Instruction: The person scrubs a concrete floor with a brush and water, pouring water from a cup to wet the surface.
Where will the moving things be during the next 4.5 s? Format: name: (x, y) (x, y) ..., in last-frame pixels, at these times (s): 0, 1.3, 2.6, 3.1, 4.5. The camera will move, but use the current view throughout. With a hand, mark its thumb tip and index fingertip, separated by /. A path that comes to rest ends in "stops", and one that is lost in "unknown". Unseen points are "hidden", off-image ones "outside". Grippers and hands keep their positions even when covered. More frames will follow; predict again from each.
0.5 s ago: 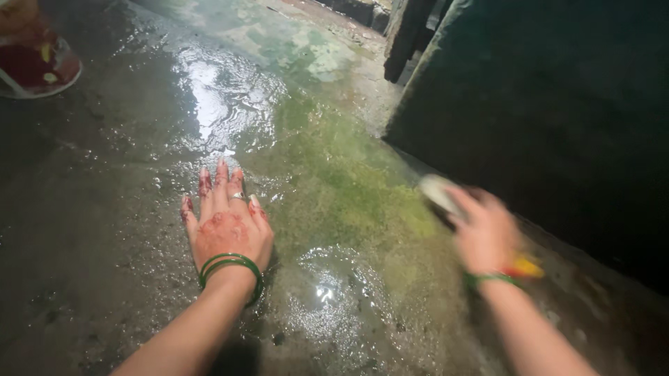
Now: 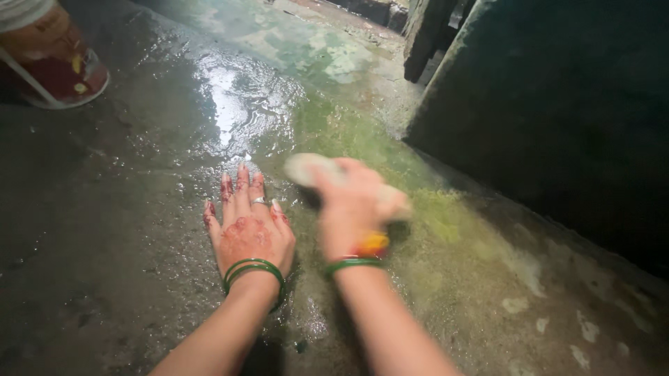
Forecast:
white oval scrub brush: (343, 186) (572, 271) (381, 219) (369, 247) (339, 164)
left hand: (273, 206)/(252, 172) (267, 208)/(247, 173) (267, 209)/(251, 174) (262, 200)/(241, 174) (356, 178)/(334, 134)
right hand: (330, 192)/(312, 174) (575, 305)/(566, 268) (368, 242)/(379, 209) (348, 259)/(384, 217) (382, 247)/(403, 206)

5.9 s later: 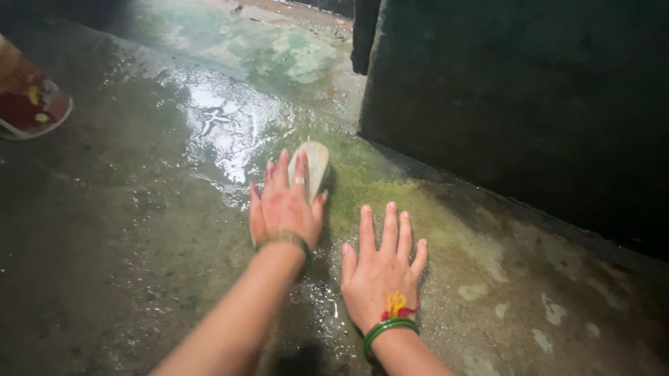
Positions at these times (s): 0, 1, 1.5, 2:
white oval scrub brush: (304, 182) (313, 231) (304, 169) (295, 192)
left hand: (321, 194)/(298, 149) (326, 254)/(309, 201) (322, 183)/(299, 139) (312, 211)/(289, 167)

